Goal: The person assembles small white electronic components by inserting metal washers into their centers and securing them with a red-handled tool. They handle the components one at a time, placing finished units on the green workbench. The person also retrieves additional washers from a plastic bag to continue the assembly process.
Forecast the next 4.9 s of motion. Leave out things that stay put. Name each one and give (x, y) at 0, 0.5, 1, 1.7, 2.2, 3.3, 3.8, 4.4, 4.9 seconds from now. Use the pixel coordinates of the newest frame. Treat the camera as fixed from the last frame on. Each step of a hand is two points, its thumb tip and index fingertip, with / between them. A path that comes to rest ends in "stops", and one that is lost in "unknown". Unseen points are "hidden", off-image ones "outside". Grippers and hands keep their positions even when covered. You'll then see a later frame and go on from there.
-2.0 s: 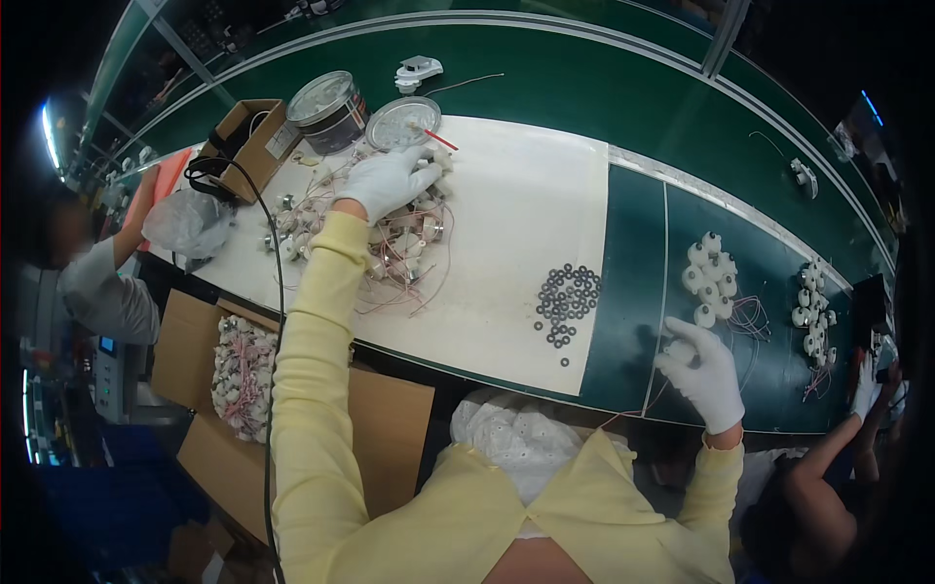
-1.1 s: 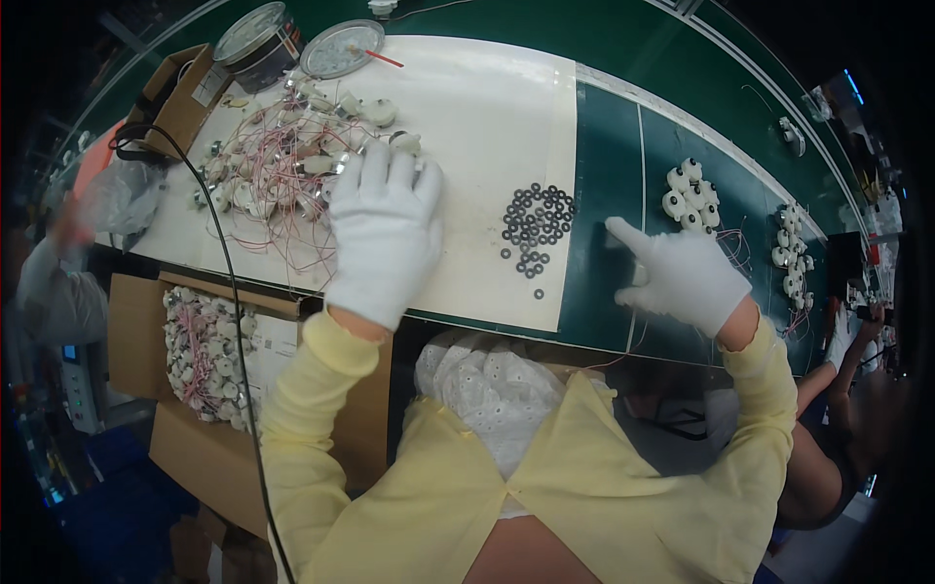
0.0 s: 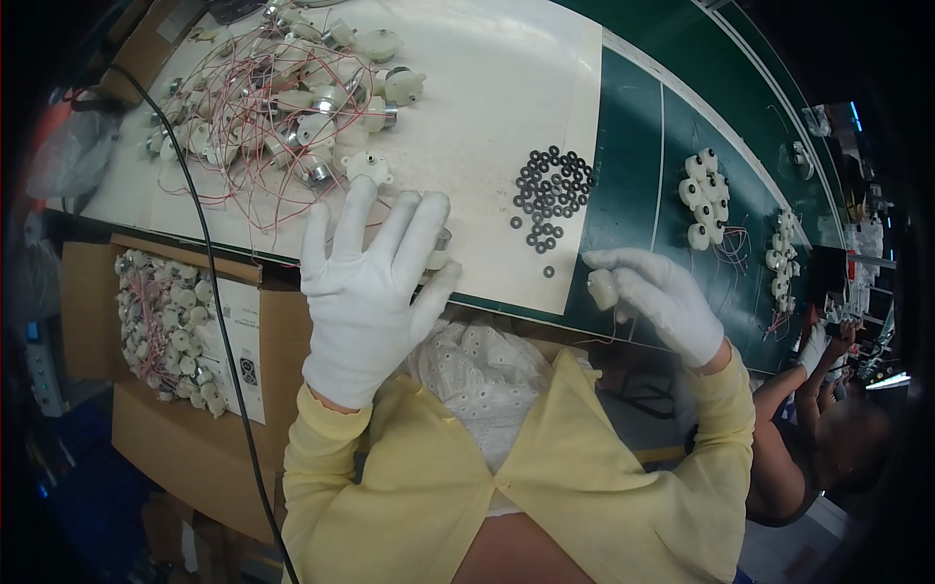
white gear motor with wires: (606, 289) (561, 284) (572, 302) (617, 281) (686, 219) stops
white gear motor with wires: (437, 248) (460, 245) (461, 252) (457, 252) (444, 244) (644, 314) (648, 268) (617, 262) (610, 252)
white gear motor with wires: (403, 85) (403, 85) (403, 85) (403, 85) (403, 85) (357, 68) hidden hidden hidden
small dark metal washer: (548, 272) (547, 270) (579, 272) (625, 275) (699, 221) (699, 221) hidden hidden hidden
left hand: (438, 264)/(434, 194) (475, 253)/(458, 210) (475, 256)/(455, 222) (466, 256)/(460, 205) (445, 240)/(451, 197) (446, 125)/(429, 122) (491, 137)/(489, 104) unknown
right hand: (616, 281)/(588, 264) (565, 292)/(558, 258) (578, 311)/(586, 293) (599, 305)/(602, 297) (670, 281)/(684, 259) (609, 328)/(596, 278) (602, 289)/(603, 252) (590, 280)/(610, 205) (597, 263)/(607, 228)

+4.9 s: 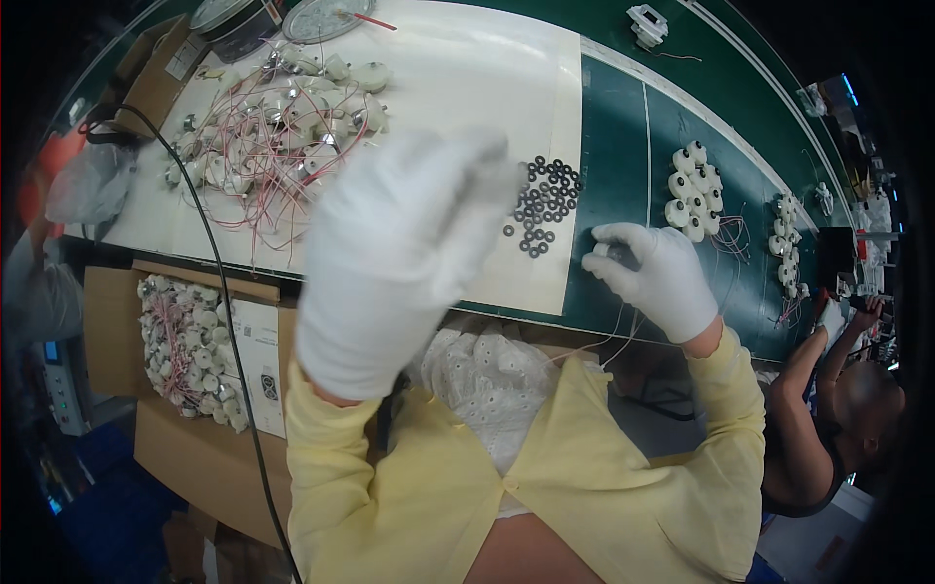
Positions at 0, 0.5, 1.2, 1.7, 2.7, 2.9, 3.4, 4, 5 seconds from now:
white gear motor with wires: (606, 254) (600, 251) (597, 241) (562, 232) (645, 265) (645, 266) (674, 243) (681, 245) (681, 245)
small dark metal washer: hidden hidden (556, 239) (589, 245) (647, 257) (649, 260) (676, 236) (684, 240) (684, 240)
left hand: (492, 192)/(491, 154) (472, 238)/(457, 218) (465, 245)/(458, 218) (464, 244)/(459, 219) (448, 246)/(452, 218) (452, 243)/(450, 216) (439, 238)/(442, 212) (441, 222)/(437, 204) (420, 220)/(419, 202)
right hand: (594, 265)/(603, 230) (601, 245)/(587, 228) (595, 257)/(590, 222) (591, 236)/(559, 221) (641, 309)/(635, 282) (660, 320)/(664, 300) (657, 256)/(663, 245) (698, 433)/(720, 416) (566, 467)/(564, 457)

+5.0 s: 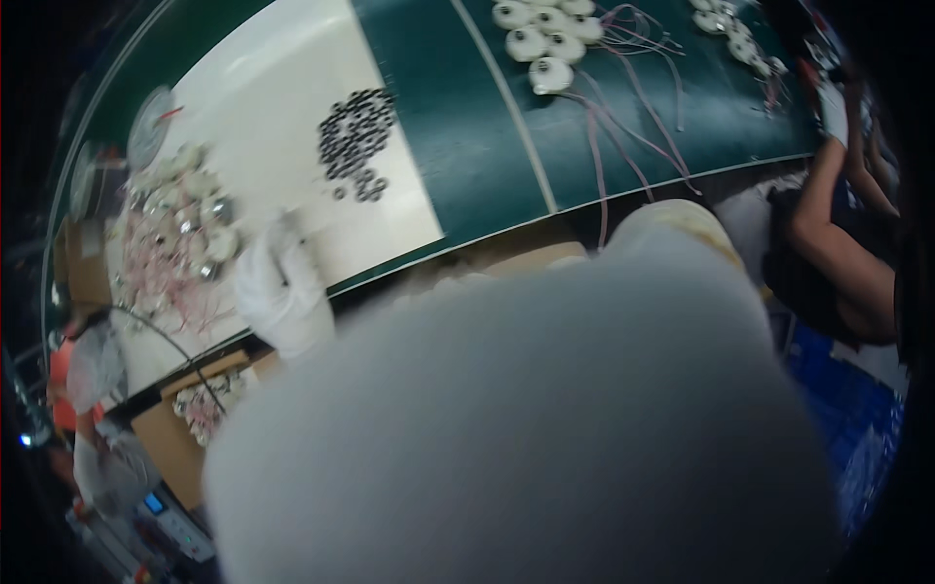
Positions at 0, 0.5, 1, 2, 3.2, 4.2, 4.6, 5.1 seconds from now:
white gear motor with wires: hidden (304, 238) (310, 250) (328, 284) (520, 168) (467, 146) (462, 155) (430, 156)
white gear motor with wires: (188, 156) (188, 156) (188, 156) (188, 156) hidden (308, 194) stops
small dark metal washer: hidden hidden hidden hidden hidden (411, 172) (411, 172) (449, 168)
left hand: (287, 231)/(279, 217) (286, 229)/(280, 212) (299, 220)/(290, 211) (276, 270)/(301, 224) (260, 139)/(256, 141) (298, 197)/(269, 184) stops
right hand: (457, 429)/(442, 419) (404, 448)/(404, 450) (424, 353)/(448, 337) (387, 350)/(333, 293) (488, 180)/(482, 153) (444, 166)/(429, 147) (444, 179)/(429, 150) (439, 159)/(397, 161)

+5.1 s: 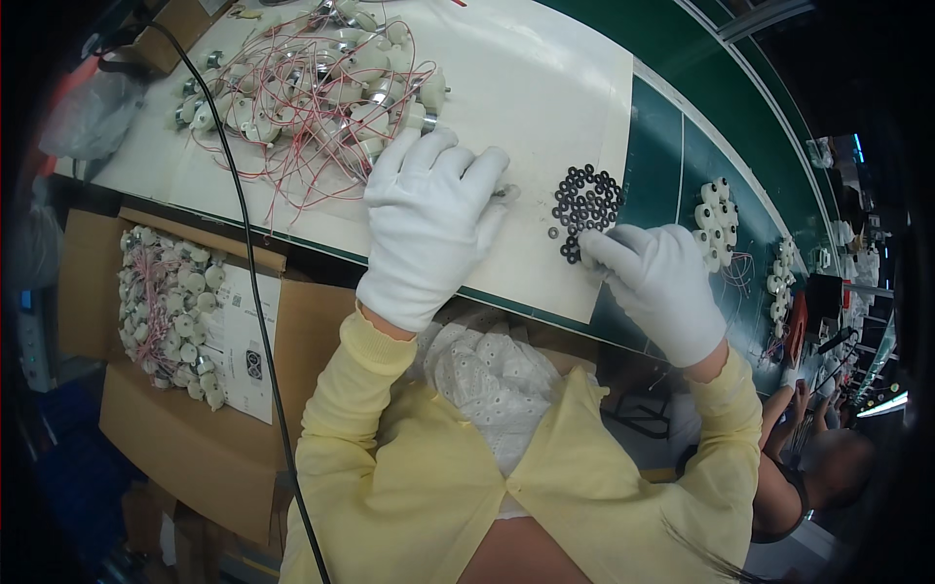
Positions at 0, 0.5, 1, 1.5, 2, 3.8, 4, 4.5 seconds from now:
white gear motor with wires: (593, 251) (615, 282) (638, 306) (674, 317) (703, 283) (711, 285) stops
white gear motor with wires: (501, 196) (504, 194) (497, 194) (488, 189) (472, 203) (612, 274) (611, 287) (599, 267)
small dark metal washer: (603, 272) (622, 288) (638, 303) (672, 313) (702, 278) hidden hidden hidden
left hand: (497, 192)/(497, 160) (497, 192)/(494, 160) (485, 191)/(488, 154) (473, 190)/(481, 153) (455, 202)/(466, 162) (501, 247)/(492, 210) (511, 255)/(497, 223) (512, 257)/(499, 219)
right hand: (613, 266)/(596, 246) (625, 290)/(636, 288) (650, 301)/(643, 282) (646, 320)/(668, 296) (693, 300)/(709, 271) (611, 289)/(602, 260) (614, 291)/(607, 276) (605, 277)/(595, 245)

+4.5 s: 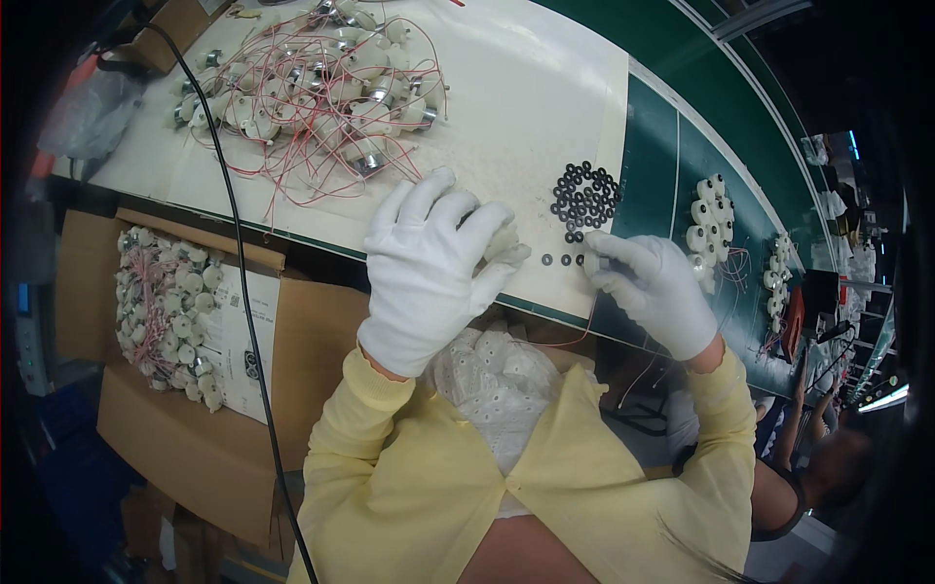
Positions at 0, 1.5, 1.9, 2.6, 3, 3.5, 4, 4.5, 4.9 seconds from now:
white gear motor with wires: (598, 263) (665, 320) (730, 313) (718, 272) stops
white gear motor with wires: (501, 242) (492, 243) (476, 242) (458, 239) (483, 264) (676, 353) (651, 345) (632, 285) (620, 281)
small dark metal washer: (580, 260) (668, 314) (737, 307) (710, 266) hidden hidden hidden hidden hidden
left hand: (511, 253)/(499, 216) (497, 251)/(493, 208) (483, 246)/(482, 206) (475, 239)/(464, 206) (499, 266)/(476, 219) (550, 224)/(588, 168) (442, 102)/(457, 83) (499, 150)/(521, 122) (451, 189)/(478, 141)
right hand: (603, 273)/(593, 241) (692, 285)/(636, 285) (746, 297)/(705, 280) (735, 277)/(747, 254) (602, 333)/(636, 287) (696, 365)/(672, 245) (636, 362)/(622, 302) (640, 276)/(615, 254) (628, 278)/(611, 250)

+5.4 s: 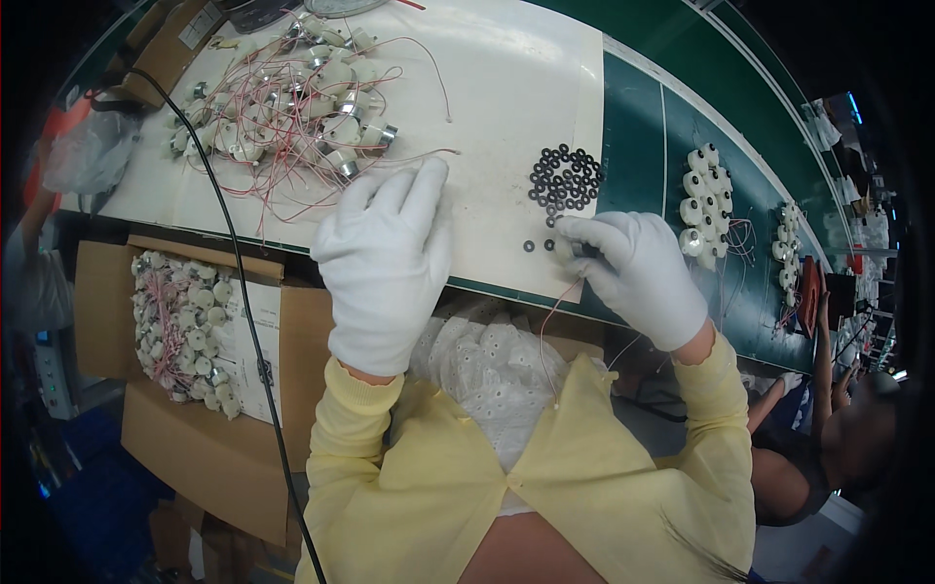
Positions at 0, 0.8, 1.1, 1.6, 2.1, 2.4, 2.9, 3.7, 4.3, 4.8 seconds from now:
white gear motor with wires: (571, 250) (555, 255) (559, 261) (568, 262) (568, 264) (620, 271) (665, 288) (744, 198) (731, 187) (720, 172)
white gear motor with wires: hidden hidden hidden hidden hidden hidden (438, 206) (417, 209) stops
small dark metal washer: (549, 244) hidden hidden hidden hidden (631, 267) (677, 281) hidden hidden hidden
left hand: (433, 207)/(434, 165) (450, 217)/(459, 156) (463, 213)/(464, 159) (464, 209)/(466, 159) (464, 212)/(466, 162) (460, 211)/(464, 162) (435, 208)/(427, 147) (414, 215)/(396, 158) stops
right hand: (580, 260)/(570, 229) (558, 275)/(556, 244) (578, 267)/(576, 255) (598, 256)/(591, 250) (580, 276)/(578, 256) (641, 267)/(637, 245) (644, 299)/(658, 263) (745, 198)/(736, 179) (726, 171)/(715, 165) (714, 151)/(704, 149)

